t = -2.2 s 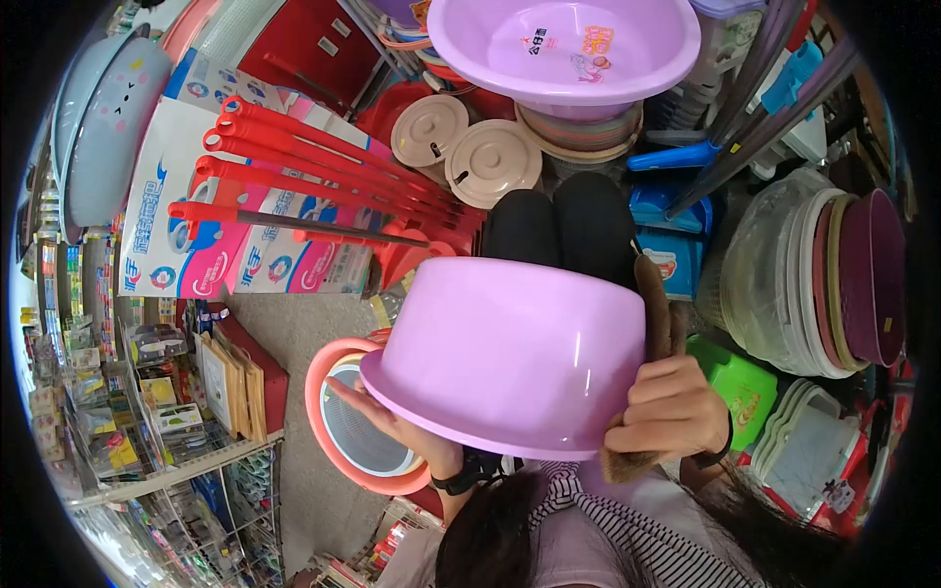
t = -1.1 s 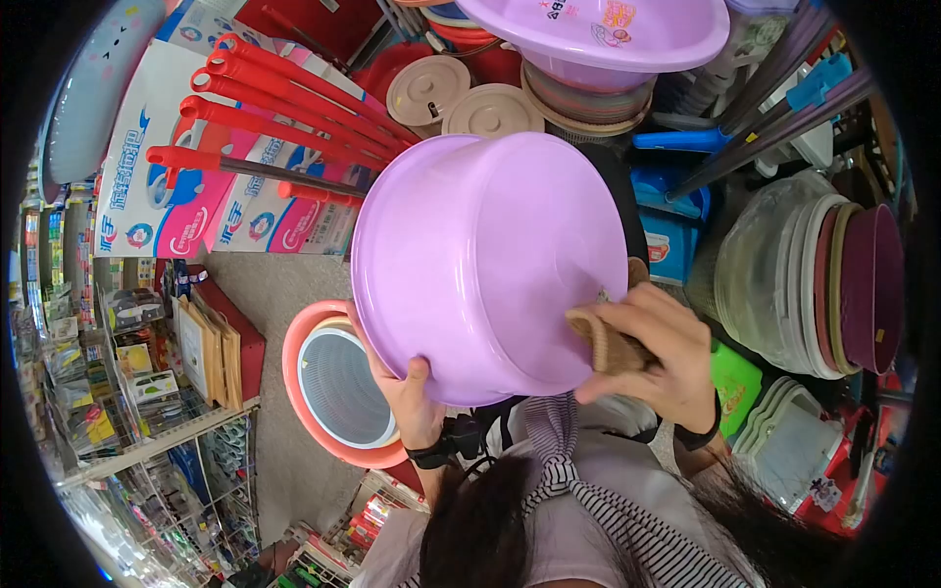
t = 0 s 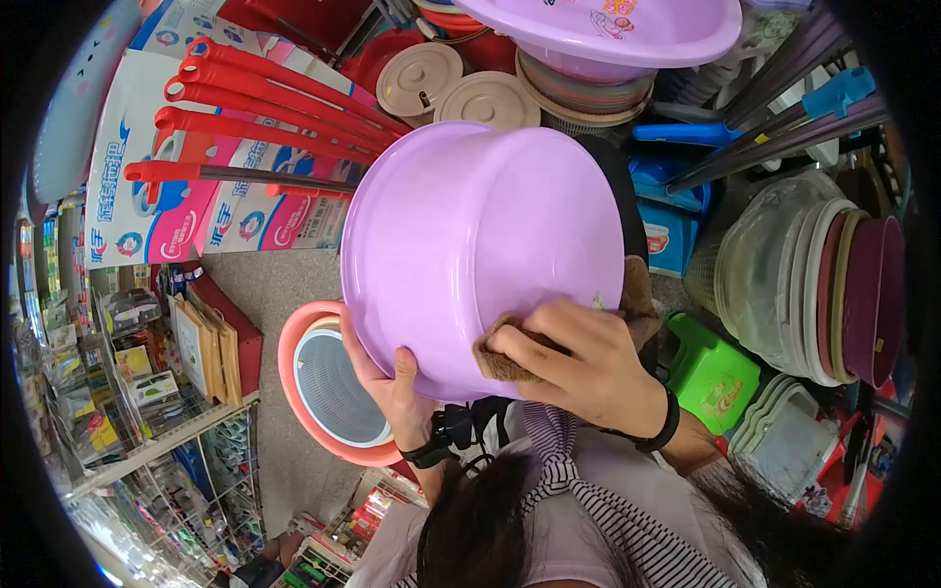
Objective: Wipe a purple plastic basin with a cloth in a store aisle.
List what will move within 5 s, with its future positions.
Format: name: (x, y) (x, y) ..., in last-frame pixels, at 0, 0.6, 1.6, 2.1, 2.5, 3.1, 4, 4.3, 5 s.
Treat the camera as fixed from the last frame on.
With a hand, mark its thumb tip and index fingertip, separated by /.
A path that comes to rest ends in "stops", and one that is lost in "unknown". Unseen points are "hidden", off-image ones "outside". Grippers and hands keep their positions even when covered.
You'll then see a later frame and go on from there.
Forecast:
purple plastic basin: (482, 260) hidden (489, 254) (482, 256) (480, 257) (479, 256) (475, 251) (471, 236) (469, 252)
brown cloth: (566, 335) (562, 327) (572, 347) (560, 325) (574, 285) (561, 319) (567, 339) (549, 327) (491, 267)
right hand: (523, 381)/(491, 336) (519, 367)/(491, 316) (540, 400)/(499, 366) (521, 358)/(494, 307) (550, 298)/(550, 252) (498, 354)/(477, 313) (492, 397)/(471, 351) (487, 373)/(469, 325) (487, 295)/(447, 244)

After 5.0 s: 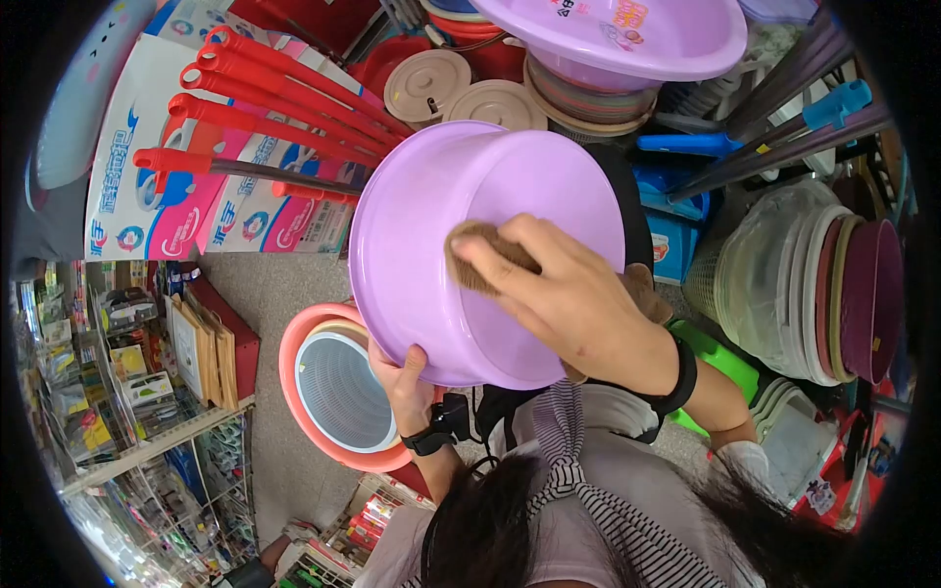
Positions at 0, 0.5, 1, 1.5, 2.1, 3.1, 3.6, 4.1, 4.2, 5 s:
brown cloth: (515, 265) (500, 285) (497, 283) (509, 274) (581, 341) (510, 253) (512, 237) (526, 220) (523, 256) (553, 224)
left hand: (416, 350)/(391, 302) (411, 343)/(394, 300) (408, 343)/(394, 301) (401, 329)/(393, 293) (401, 336)/(387, 299) (417, 345)/(391, 297) (415, 343)/(391, 300) (423, 352)/(395, 308) (421, 353)/(394, 309) (434, 363)/(400, 313)
right hand: (509, 293)/(473, 241) (498, 305)/(447, 267) (507, 310)/(452, 280) (505, 299)/(452, 261) (547, 394)/(492, 369) (511, 277)/(470, 232) (515, 263)/(473, 214) (527, 233)/(490, 185) (516, 266)/(478, 218) (546, 240)/(520, 193)

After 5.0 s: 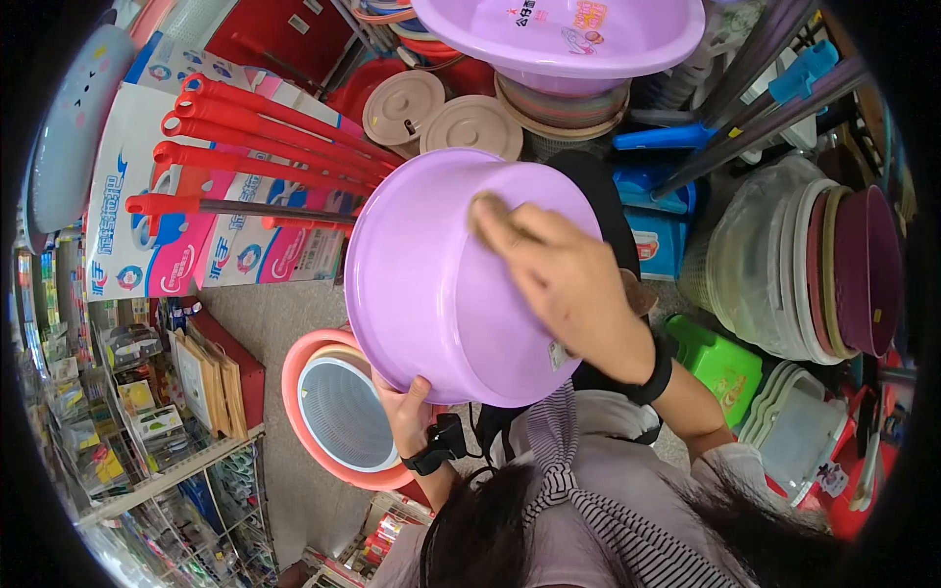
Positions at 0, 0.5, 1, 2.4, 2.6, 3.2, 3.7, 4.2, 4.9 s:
brown cloth: (518, 238) (543, 268) (544, 241) (531, 216) (565, 209) (589, 268) (533, 217) (573, 253) (578, 266)
left hand: (422, 380)/(389, 335) (420, 379)/(388, 335) (420, 383)/(391, 338) (409, 370)/(388, 334) (401, 365)/(382, 335) (409, 372)/(385, 332) (414, 370)/(395, 334) (425, 377)/(396, 331) (427, 379)/(400, 335)
right hand: (513, 254)/(482, 211) (505, 277)/(472, 226) (527, 253)/(499, 205) (526, 235)/(499, 188) (566, 228)/(542, 185) (487, 259)/(457, 205) (527, 237)/(501, 195) (523, 240)/(510, 189) (515, 241)/(505, 207)

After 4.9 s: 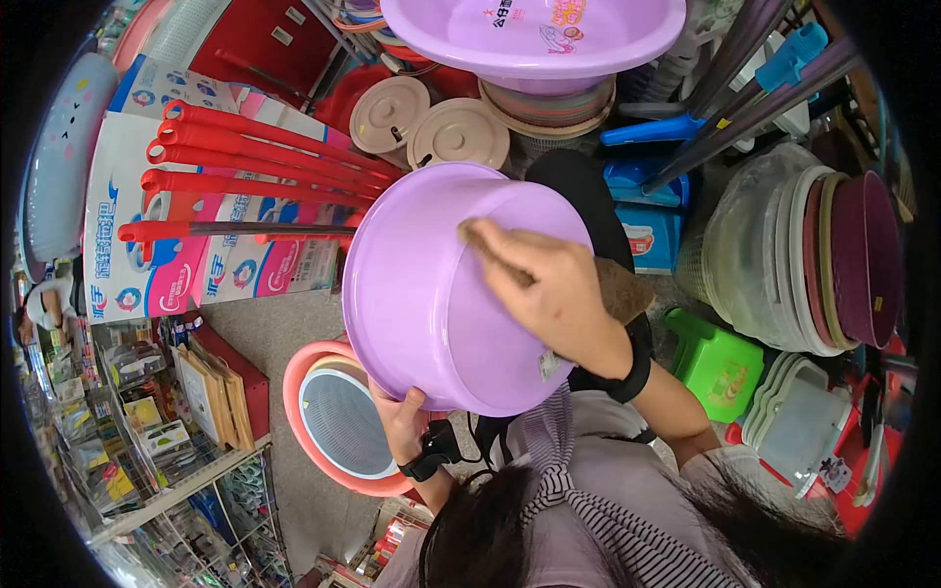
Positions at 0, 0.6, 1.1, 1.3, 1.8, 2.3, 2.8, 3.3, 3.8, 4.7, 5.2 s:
brown cloth: (559, 275) (543, 259) (559, 281) (555, 228) (557, 245) (550, 254) (557, 274) (555, 267) (559, 278) (557, 276) (552, 259)
right hand: (494, 252)/(481, 218) (508, 239)/(501, 206) (500, 255)/(487, 220) (528, 212)/(524, 182) (525, 231)/(539, 199) (513, 231)/(516, 200) (506, 249)/(504, 217) (512, 255)/(505, 222) (506, 263)/(501, 231) (510, 262)/(501, 225) (514, 264)/(506, 225)

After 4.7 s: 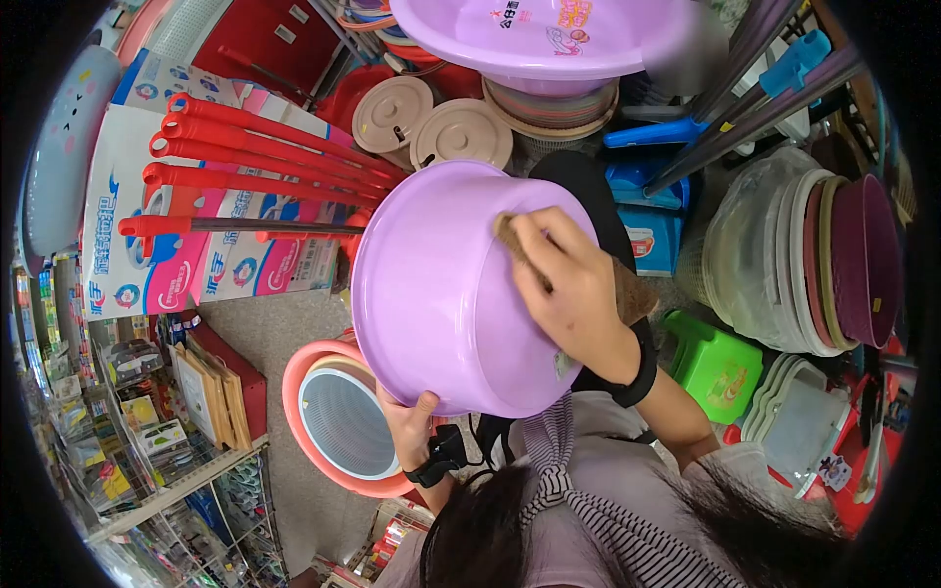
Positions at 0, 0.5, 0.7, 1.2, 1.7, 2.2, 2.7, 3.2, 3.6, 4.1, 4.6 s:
brown cloth: (566, 275) (561, 258) (591, 289) (588, 230) (580, 284) (575, 280) (592, 278) (589, 243) (589, 252) (536, 222) (585, 257)
left hand: (432, 395)/(403, 350) (430, 395)/(396, 348) (419, 392)/(389, 349) (412, 388)/(388, 345) (419, 393)/(391, 350) (423, 395)/(394, 352) (417, 395)/(391, 352) (399, 382)/(386, 349) (395, 380)/(383, 349) stops
right hand: (519, 261)/(512, 224) (523, 263)/(516, 224) (495, 291)/(475, 257) (567, 215)/(570, 185) (492, 284)/(480, 245) (478, 308)/(452, 281) (511, 251)/(503, 221) (571, 249)/(558, 223) (533, 249)/(518, 215) (517, 243)/(491, 209) (586, 275)/(567, 245)

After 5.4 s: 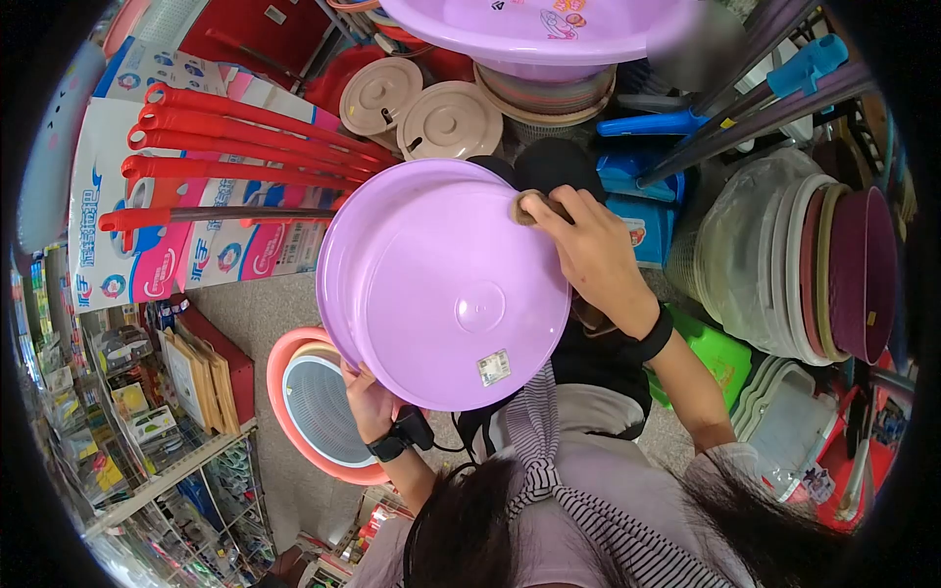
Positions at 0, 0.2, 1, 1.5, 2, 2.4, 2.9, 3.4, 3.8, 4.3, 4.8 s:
brown cloth: (551, 218) (566, 232) (543, 206) (568, 260) (554, 237) (575, 265) (560, 280) (558, 301) (552, 325) (542, 316) (539, 312)
left hand: (368, 361)/(360, 337) (370, 361)/(356, 337) (371, 363)/(356, 334) (367, 365)/(359, 332) (370, 363)/(362, 333) (369, 365)/(361, 335) (371, 368)/(363, 335) (375, 372)/(363, 334) (376, 375)/(363, 334) (377, 378)/(362, 335) (399, 380)/(377, 332)
right hand: (556, 235)/(527, 199) (570, 243)/(545, 209) (548, 217)/(519, 179) (572, 260)/(547, 232) (564, 240)/(539, 210) (583, 264)/(564, 235) (517, 287)/(507, 250) (478, 324)/(454, 277) (468, 378)/(431, 336) (470, 360)/(425, 336) (462, 362)/(434, 349)

